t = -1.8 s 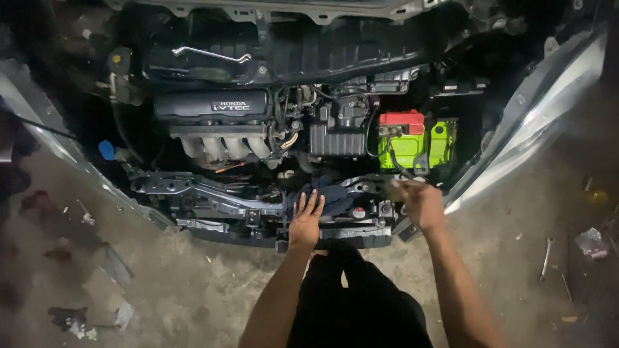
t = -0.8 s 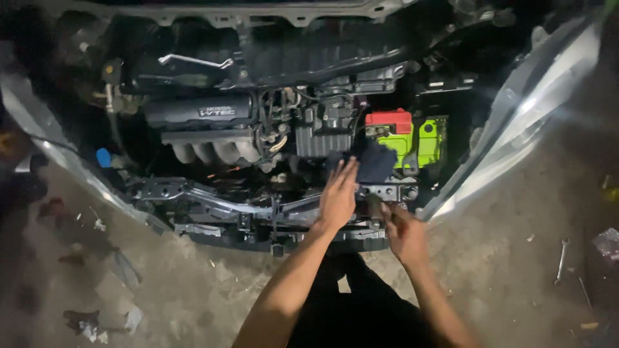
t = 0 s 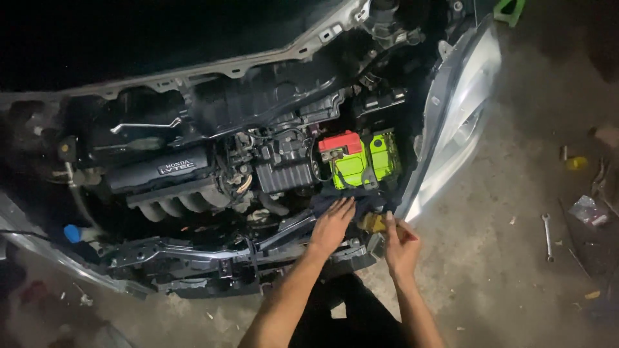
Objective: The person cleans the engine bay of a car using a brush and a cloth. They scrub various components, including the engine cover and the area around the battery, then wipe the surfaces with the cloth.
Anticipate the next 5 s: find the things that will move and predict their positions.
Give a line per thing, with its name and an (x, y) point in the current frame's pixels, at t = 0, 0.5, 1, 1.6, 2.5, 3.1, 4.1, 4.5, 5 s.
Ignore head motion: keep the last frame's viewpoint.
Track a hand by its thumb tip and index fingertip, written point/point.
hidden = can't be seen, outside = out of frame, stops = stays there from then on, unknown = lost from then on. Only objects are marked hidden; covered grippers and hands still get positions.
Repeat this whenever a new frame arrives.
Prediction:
dark blue cloth: (346, 201) (339, 202) (339, 210) (338, 205) (361, 208) (276, 231) (264, 237) (268, 236) (269, 241)
yellow paintbrush with red tip: (384, 225) (387, 230) (390, 219) (387, 201) (417, 213) (327, 211) (290, 225) (288, 220) (297, 226)
left hand: (350, 218)/(354, 201) (340, 225)/(348, 213) (344, 225)/(347, 215) (366, 226)/(367, 210) (369, 232)/(367, 231) (275, 253)/(280, 239) (272, 254)/(273, 238) stops
right hand: (386, 213)/(380, 222) (393, 217)/(386, 222) (388, 209)/(385, 213) (387, 191)/(384, 198) (422, 200)/(416, 207) (323, 215)/(325, 208) (278, 223)/(283, 228) (281, 229)/(284, 225) (288, 242)/(289, 229)

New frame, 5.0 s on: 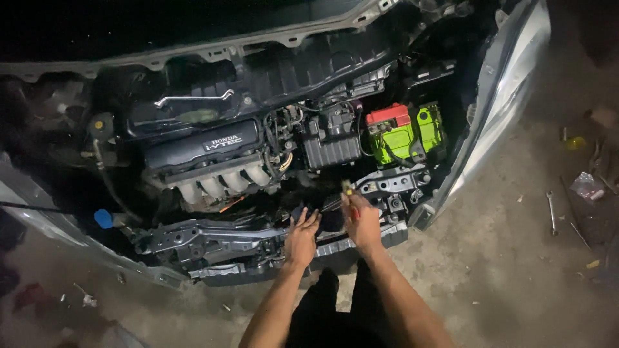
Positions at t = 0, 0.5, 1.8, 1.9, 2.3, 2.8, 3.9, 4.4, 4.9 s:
dark blue cloth: (317, 217) (316, 216) (316, 215) (317, 216) (311, 227) (285, 172) (339, 205) (335, 208) (326, 206)
yellow paintbrush with red tip: (350, 199) (357, 195) (357, 218) (344, 223) (365, 216) (330, 225) (390, 229) (392, 227) (396, 220)
left hand: (323, 226)/(323, 209) (320, 231)/(325, 212) (319, 232)/(319, 207) (319, 232)/(319, 207) (299, 242)/(298, 217) (290, 194)/(286, 190) (331, 222)/(351, 207) (335, 224)/(347, 210) (321, 233)/(337, 214)
right hand: (342, 214)/(341, 202) (347, 200)/(349, 197) (357, 216)/(352, 217) (346, 223)/(343, 225) (361, 218)/(359, 213) (330, 229)/(328, 225) (398, 222)/(390, 221) (399, 220)/(393, 222) (402, 215)/(393, 216)

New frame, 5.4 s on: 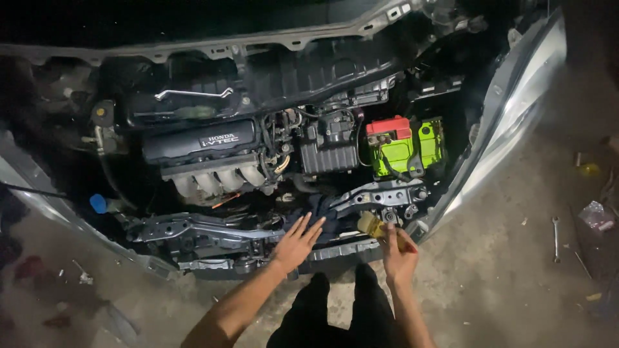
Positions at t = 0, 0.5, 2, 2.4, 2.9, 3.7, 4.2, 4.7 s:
dark blue cloth: (319, 215) (319, 215) (309, 220) (315, 222) (319, 210) (326, 219) (360, 211) (358, 215)
yellow paintbrush with red tip: (383, 231) (384, 225) (359, 222) (359, 235) (343, 238) (392, 232) (395, 232) (418, 244)
left hand: (309, 242)/(323, 226) (310, 241)/(323, 226) (305, 237)/(307, 232) (304, 234)/(306, 223) (319, 226)/(315, 222) (323, 242)/(323, 235) (367, 232)/(364, 221) (372, 229)/(378, 215)
right hand: (390, 225)/(383, 225) (390, 219)/(385, 218) (358, 229)/(360, 227) (362, 234)/(361, 235) (350, 237)/(344, 241) (395, 227)/(392, 231) (397, 234)/(397, 228) (420, 236)/(413, 236)

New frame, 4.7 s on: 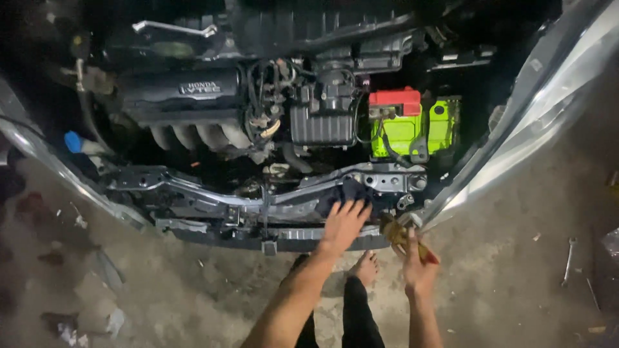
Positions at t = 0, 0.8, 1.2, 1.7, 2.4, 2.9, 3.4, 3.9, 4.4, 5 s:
dark blue cloth: (348, 198) (352, 202) (357, 203) (354, 203) (369, 208) (313, 214) (311, 191) stops
yellow paintbrush with red tip: (406, 240) (400, 249) (406, 244) (413, 248) (425, 246) (402, 228) (374, 221) (383, 222) (373, 234) (394, 219)
left hand: (360, 216)/(370, 202) (347, 223)/(360, 214) (360, 221)/(372, 212) (362, 218)/(367, 210) (374, 229)/(379, 221) (305, 233)/(311, 218) (300, 200)/(297, 192) stops
right hand: (409, 231)/(403, 230) (402, 243)/(397, 240) (410, 236)/(405, 235) (421, 238)/(415, 238) (436, 240)/(428, 245) (401, 223)/(399, 226) (364, 215)/(363, 221) (380, 215)/(375, 227) (375, 234)/(378, 229) (388, 219)/(388, 226)

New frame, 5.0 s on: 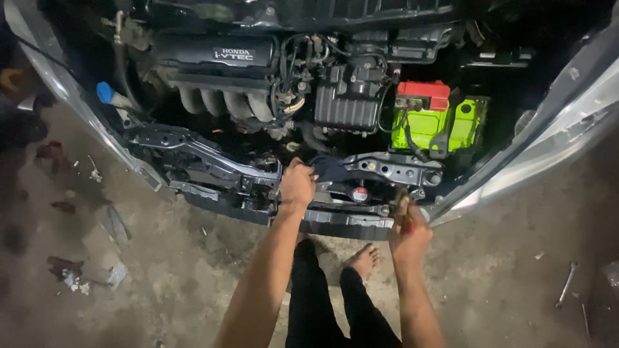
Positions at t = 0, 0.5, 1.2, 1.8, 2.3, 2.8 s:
dark blue cloth: (329, 169) (345, 172) (384, 189) (384, 188) stops
yellow paintbrush with red tip: (403, 210) (409, 221) (436, 257) (435, 238) (441, 254) (448, 232)
left hand: (315, 180)/(313, 171) (342, 188)/(342, 185) (393, 214)/(398, 202) (389, 208)/(393, 203) (378, 210)/(391, 200) (385, 209)/(387, 202)
right hand: (398, 208)/(396, 216) (412, 207)/(404, 211) (447, 247)/(435, 252) (444, 229)/(432, 234) (451, 248)/(442, 249) (461, 222)/(443, 224)

